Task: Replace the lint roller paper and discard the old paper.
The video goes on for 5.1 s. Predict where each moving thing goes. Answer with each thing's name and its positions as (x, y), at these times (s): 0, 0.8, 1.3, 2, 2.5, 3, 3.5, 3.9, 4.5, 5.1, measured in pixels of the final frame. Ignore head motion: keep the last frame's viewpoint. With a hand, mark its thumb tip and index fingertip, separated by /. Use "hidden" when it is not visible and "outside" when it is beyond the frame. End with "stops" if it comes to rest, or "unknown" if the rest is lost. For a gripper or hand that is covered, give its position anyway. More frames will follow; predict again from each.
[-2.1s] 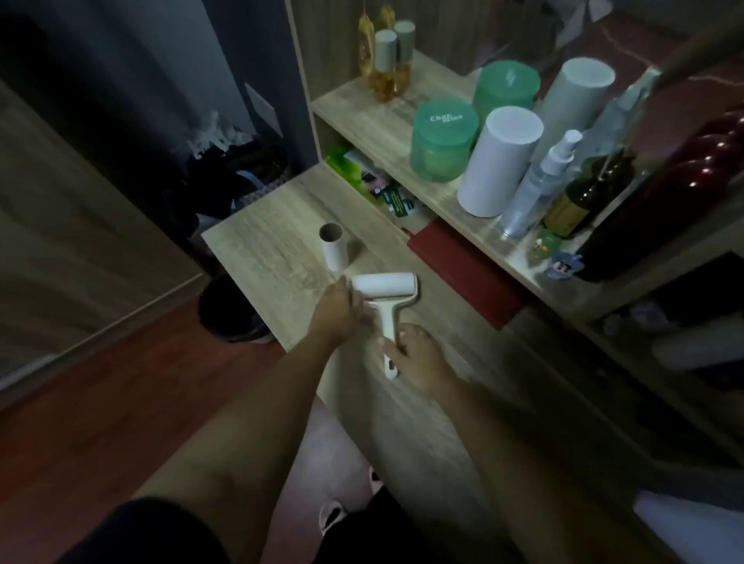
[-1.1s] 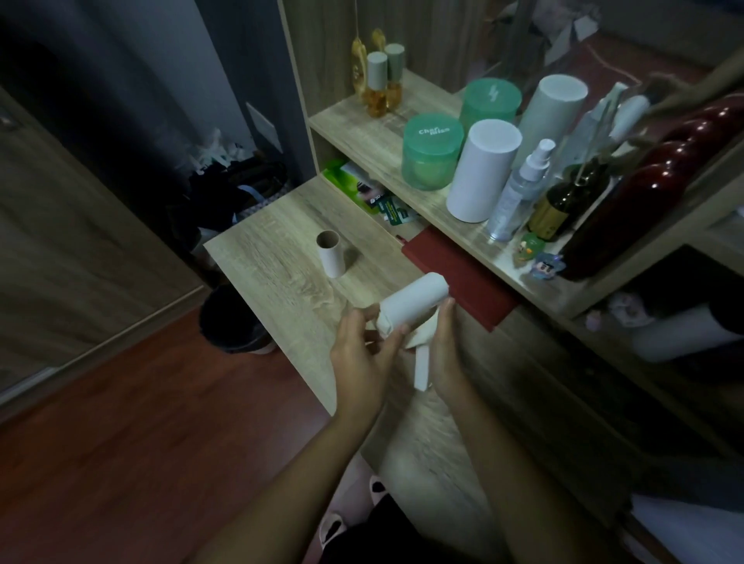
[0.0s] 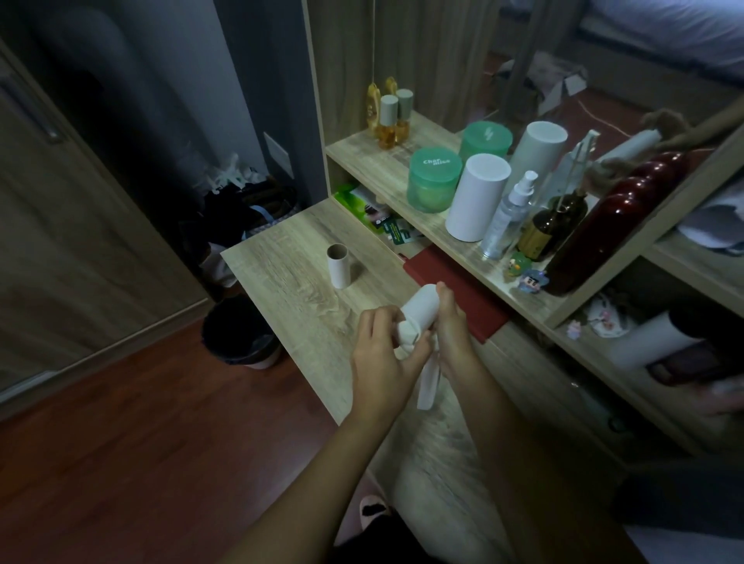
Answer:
white lint roller handle: (429, 372) (404, 323) (410, 327) (418, 370) (411, 369) (396, 340) (391, 353) (395, 362) (436, 389) (432, 392)
white lint paper roll: (420, 309) (419, 305) (422, 310) (413, 306) (407, 306) (381, 289) (374, 292) (375, 290) (373, 284) (378, 300)
round white end cap: hidden hidden hidden hidden hidden hidden (414, 292) (409, 287) (406, 279) (411, 297)
left hand: (426, 333)/(404, 322) (418, 316)/(394, 286) unknown
right hand: (437, 284)/(418, 301) (433, 293)/(400, 311) (426, 310)/(414, 311) (437, 288)/(413, 302) (427, 293)/(405, 304) (415, 288)/(421, 262) (410, 299)/(411, 264) (413, 301)/(428, 259) (462, 330)/(455, 322) (459, 349)/(462, 355)

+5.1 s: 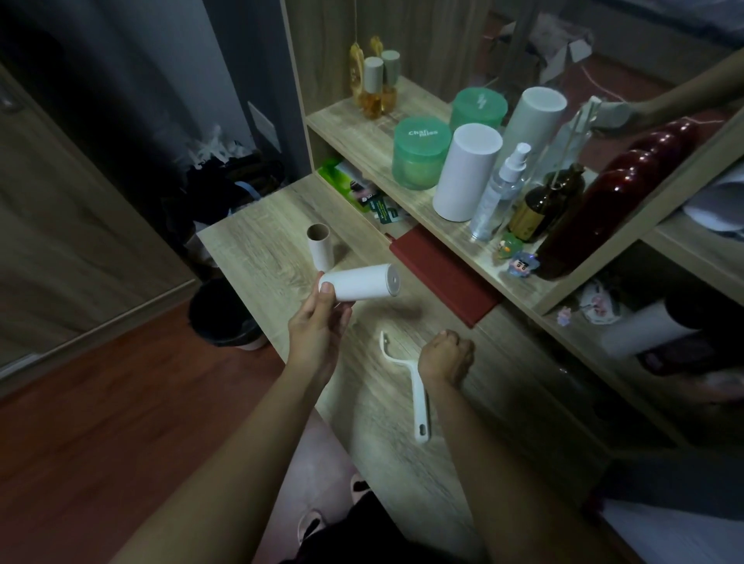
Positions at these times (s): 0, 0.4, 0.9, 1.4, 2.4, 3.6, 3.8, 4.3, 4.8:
white lint paper roll: (358, 284) (356, 285) (348, 285) (315, 287) (342, 292) (374, 295) (366, 287) (264, 276) (214, 295)
round white end cap: (393, 280) (389, 282) (386, 280) (354, 341) (349, 347) stops
left hand: (326, 286)/(328, 275) (322, 285)/(327, 274) (315, 287)/(324, 276) (278, 292)/(282, 282) (316, 294)/(305, 272) (339, 330)/(327, 311) (329, 317)/(313, 297) (172, 267)/(170, 259) (136, 276)/(135, 272)
right hand: (445, 334)/(448, 339) (390, 284)/(396, 259) (373, 292)/(389, 257) (352, 349)/(346, 327) (337, 309)/(338, 268) (374, 305)/(372, 273) (367, 297)/(366, 266) (216, 275)/(229, 250) (173, 287)/(188, 268)

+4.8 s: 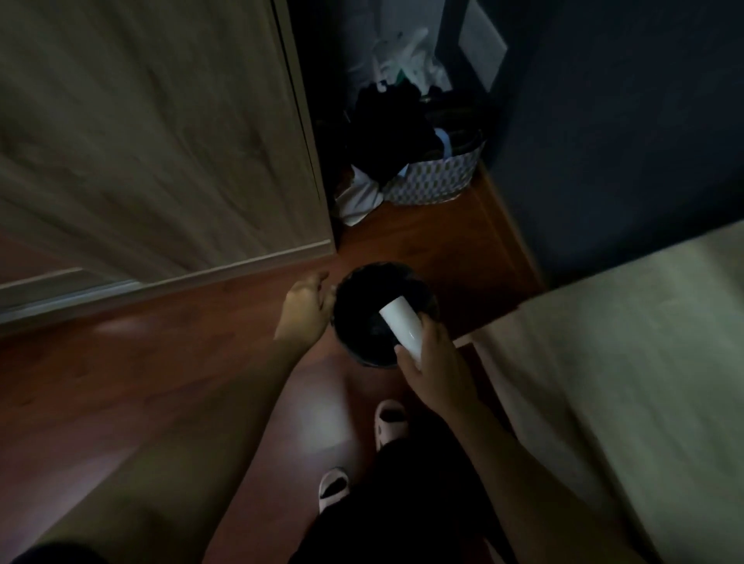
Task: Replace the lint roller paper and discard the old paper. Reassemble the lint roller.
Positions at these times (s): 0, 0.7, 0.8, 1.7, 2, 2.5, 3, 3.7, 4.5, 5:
white lint paper roll: (403, 326) (387, 326) (381, 324) stops
left hand: (329, 290)/(323, 276) (343, 291)/(338, 286) (345, 291)/(337, 284) (415, 276)/(402, 283) (577, 449)/(537, 399) outside outside unknown
right hand: (396, 344)/(418, 309) (374, 327)/(395, 310) (371, 328)/(392, 311) (507, 377)/(542, 304) outside outside outside unknown

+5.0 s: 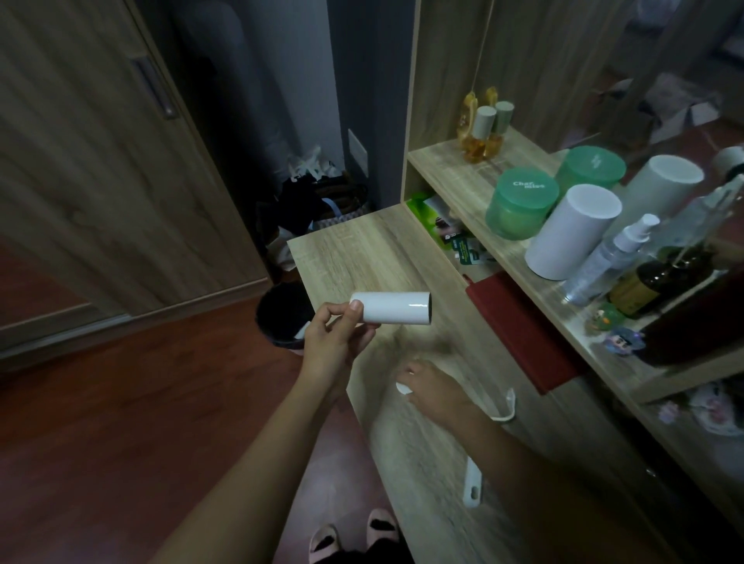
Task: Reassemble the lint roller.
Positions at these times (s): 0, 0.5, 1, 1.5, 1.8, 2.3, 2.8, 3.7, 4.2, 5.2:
white lint roller handle: (474, 463) (474, 463) (474, 463) (474, 463) (474, 463) (474, 463) (468, 422) (473, 380) (474, 374) (473, 372)
white lint paper roll: (391, 307) (371, 309) (391, 319) (407, 313) (413, 313) (418, 313) (417, 323) (424, 352) (429, 352) (431, 346)
round white end cap: (403, 387) (440, 311) (427, 320) (438, 309) (443, 314) (445, 314) (440, 327) (430, 384) stops
left hand: (357, 303)/(355, 313) (337, 306)/(335, 320) (361, 310)/(360, 321) (377, 311)/(378, 322) (388, 303)/(390, 311) (393, 304)/(395, 307) (392, 309)/(393, 312) (413, 324)/(418, 324) (423, 323)/(433, 320) (428, 316)/(440, 313)
right hand: (406, 389)/(392, 367) (433, 327)/(441, 298) (424, 335)/(426, 301) (434, 324)/(437, 310) (439, 332)/(444, 311) (489, 379)/(506, 385) (496, 398)/(503, 390) (475, 319)/(461, 313) (469, 316)/(457, 311) (472, 314)/(460, 307)

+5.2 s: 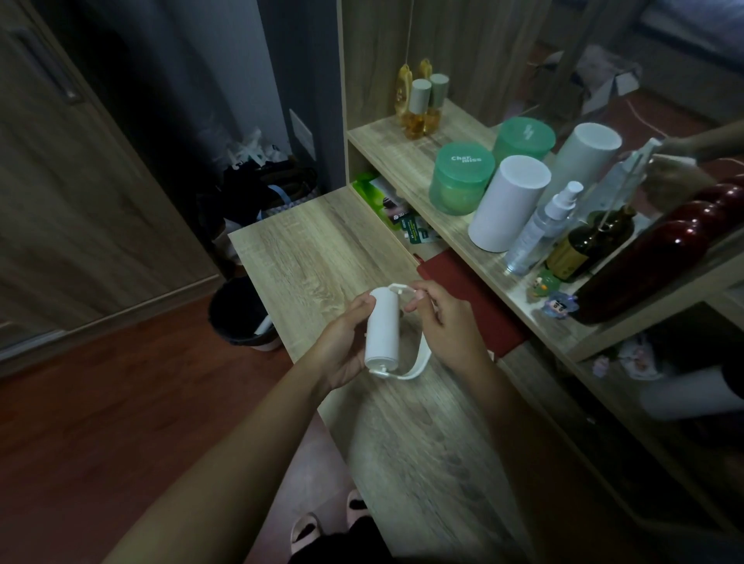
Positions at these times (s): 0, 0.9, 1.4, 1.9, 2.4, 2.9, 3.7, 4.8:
white lint roller handle: (423, 351) (411, 356) (403, 360) (397, 364) (396, 349) (399, 355) (397, 361) (389, 340)
white lint paper roll: (382, 329) (379, 327) (378, 310) (377, 314) (372, 310) (380, 312) (379, 318) (362, 308)
left hand: (376, 300)/(389, 295) (373, 297)/(388, 286) (397, 316)/(392, 289) (395, 333)/(390, 291) (385, 330)/(383, 283) (389, 333)/(393, 286) (387, 344)/(391, 290) (371, 328)/(362, 276)
right hand: (419, 294)/(407, 288) (416, 295)/(407, 294) (414, 297)/(404, 285) (409, 297)/(393, 292) (397, 294)/(380, 285) (405, 294)/(389, 290) (402, 298)/(384, 293) (394, 301)/(372, 276)

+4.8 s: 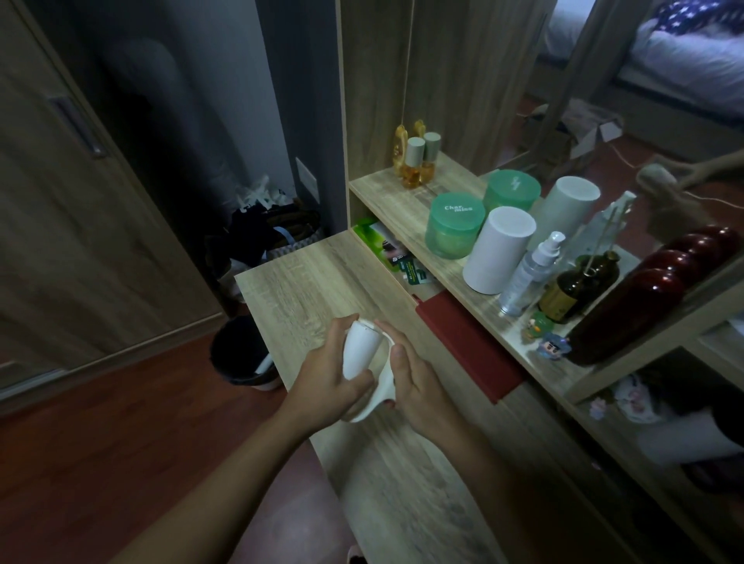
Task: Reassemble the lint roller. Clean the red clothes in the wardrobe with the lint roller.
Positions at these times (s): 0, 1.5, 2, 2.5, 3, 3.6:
white lint roller handle: (385, 385) (116, 261) (134, 148) (111, 128) (23, 122) outside
white lint paper roll: (360, 351) (89, 224) (122, 125) (99, 107) (7, 97) outside
wooden sliding wardrobe door: (87, 215) (87, 215) (87, 215) outside outside outside
left hand: (370, 371)/(361, 320) outside (84, 150)/(87, 146) (75, 153)/(74, 156) outside outside
right hand: (391, 344)/(370, 320) (122, 223)/(136, 197) (144, 127)/(154, 115) (90, 125)/(133, 102) (2, 123)/(40, 98) outside

